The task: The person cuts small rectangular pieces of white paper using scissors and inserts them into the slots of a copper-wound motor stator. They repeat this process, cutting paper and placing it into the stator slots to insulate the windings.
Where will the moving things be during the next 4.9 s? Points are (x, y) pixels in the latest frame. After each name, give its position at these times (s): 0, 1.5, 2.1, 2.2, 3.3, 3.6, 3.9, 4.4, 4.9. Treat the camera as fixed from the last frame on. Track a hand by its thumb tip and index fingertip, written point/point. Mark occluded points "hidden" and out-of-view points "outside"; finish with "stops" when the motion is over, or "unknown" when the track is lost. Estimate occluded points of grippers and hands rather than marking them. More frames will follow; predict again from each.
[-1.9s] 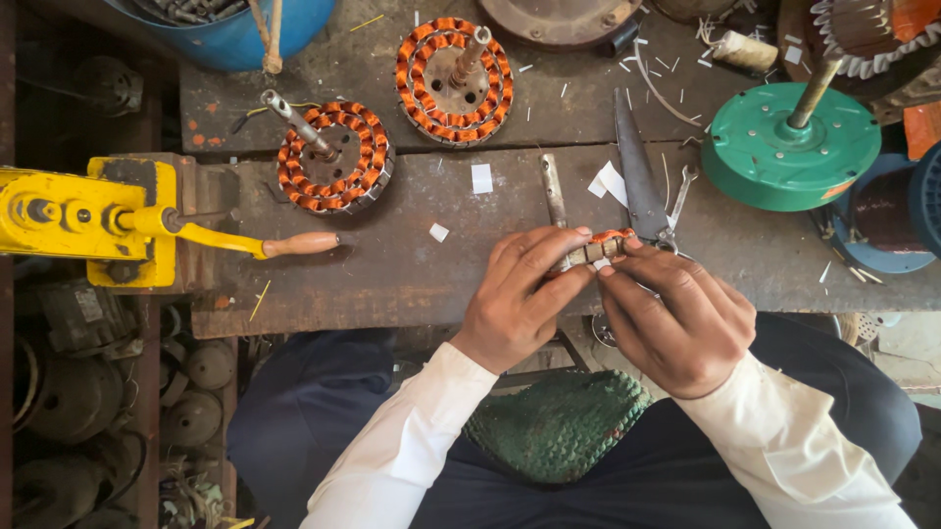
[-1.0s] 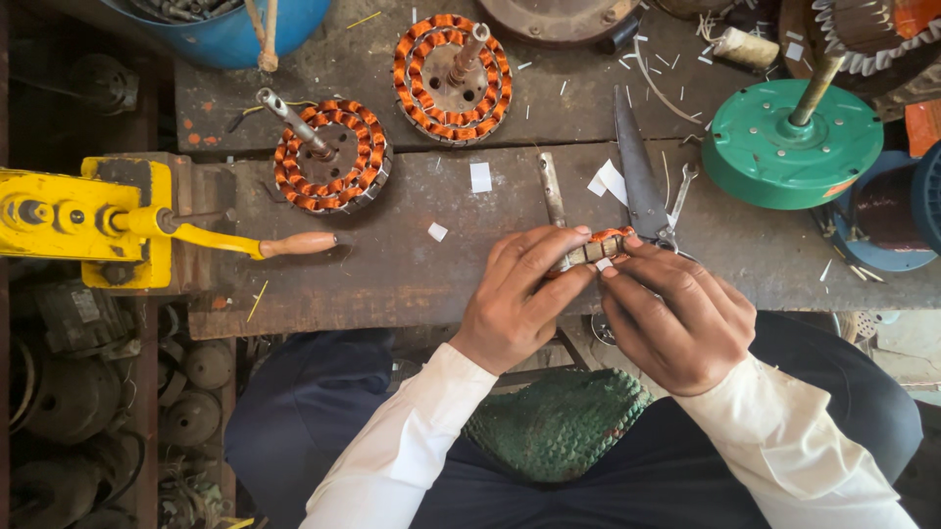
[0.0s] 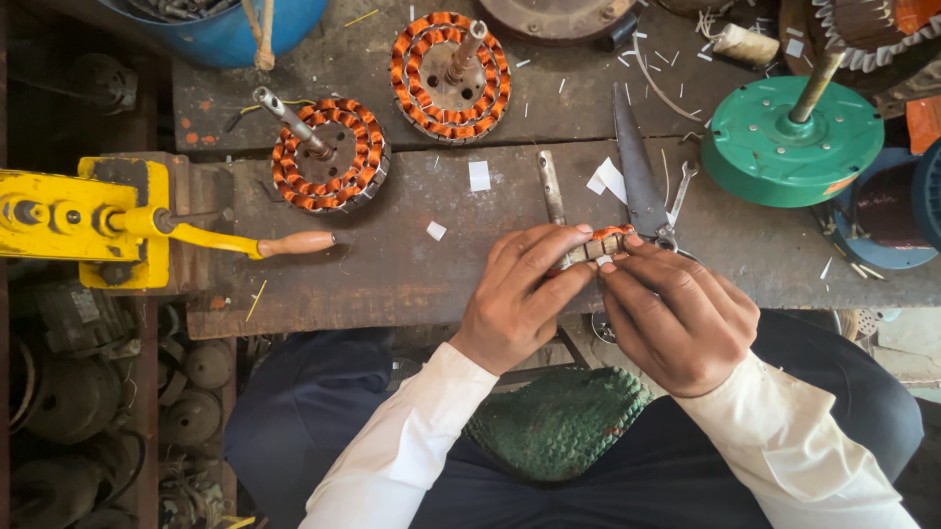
copper-wound motor stator with shaft: (590, 250) (575, 251) (570, 293) (569, 290) (579, 305) (577, 302) (571, 298) (568, 275) (563, 264)
small white paper piece: (604, 260) (582, 244) hidden hidden hidden hidden hidden hidden hidden
left hand: (565, 279)/(584, 263) (580, 263)/(558, 246) (577, 318)/(573, 282) (576, 316)/(573, 278) (597, 337)/(605, 292) (588, 329)/(595, 287) (583, 321)/(586, 285) (582, 301)/(573, 242) (571, 289)/(514, 199)
right hand: (611, 275)/(611, 262) (595, 267)/(609, 245) (581, 314)/(611, 281) (581, 308)/(610, 279) (588, 326)/(631, 293) (587, 319)/(616, 289) (580, 313)/(607, 285) (582, 287)/(618, 256) (587, 312)/(608, 256)

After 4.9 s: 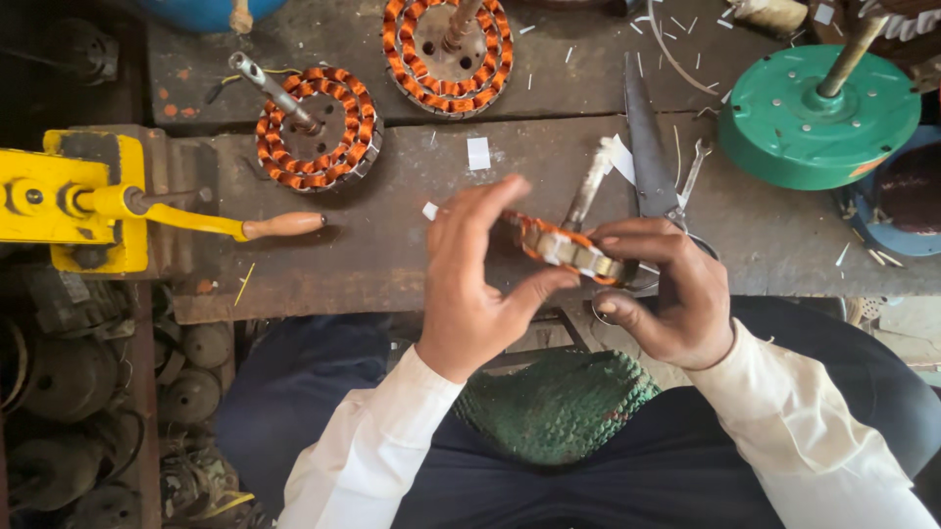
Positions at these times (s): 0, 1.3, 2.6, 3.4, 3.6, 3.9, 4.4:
copper-wound motor stator with shaft: (568, 251) (585, 232) (585, 219) (585, 216) (587, 213) (589, 212) (596, 244)
left hand: (576, 278)/(517, 182) (586, 254)/(606, 197) (581, 243)/(574, 226) (585, 237)/(573, 220) (580, 235)/(578, 213) (574, 235)/(581, 212) (570, 270)/(575, 233)
right hand: (592, 302)/(616, 243) (598, 257)/(609, 238) (592, 244)/(601, 232) (599, 244)/(601, 230) (602, 241)/(601, 225) (607, 241)/(603, 224) (631, 257)/(642, 231)

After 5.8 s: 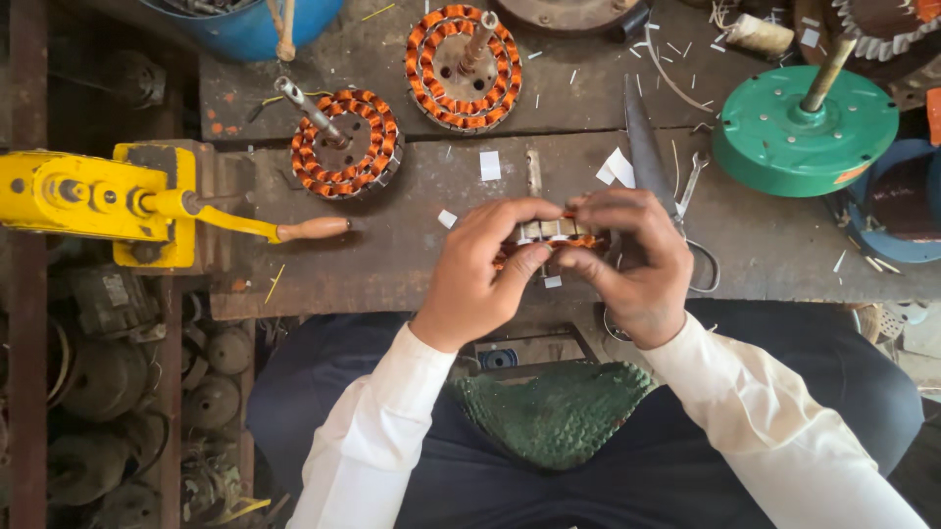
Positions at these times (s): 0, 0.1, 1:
copper-wound motor stator with shaft: (551, 235) (547, 234) (526, 232)
left hand: (549, 247)/(551, 211) (556, 257)/(541, 191) (543, 249)/(531, 196)
right hand: (559, 258)/(587, 224) (562, 253)/(595, 195) (652, 181)/(675, 157)

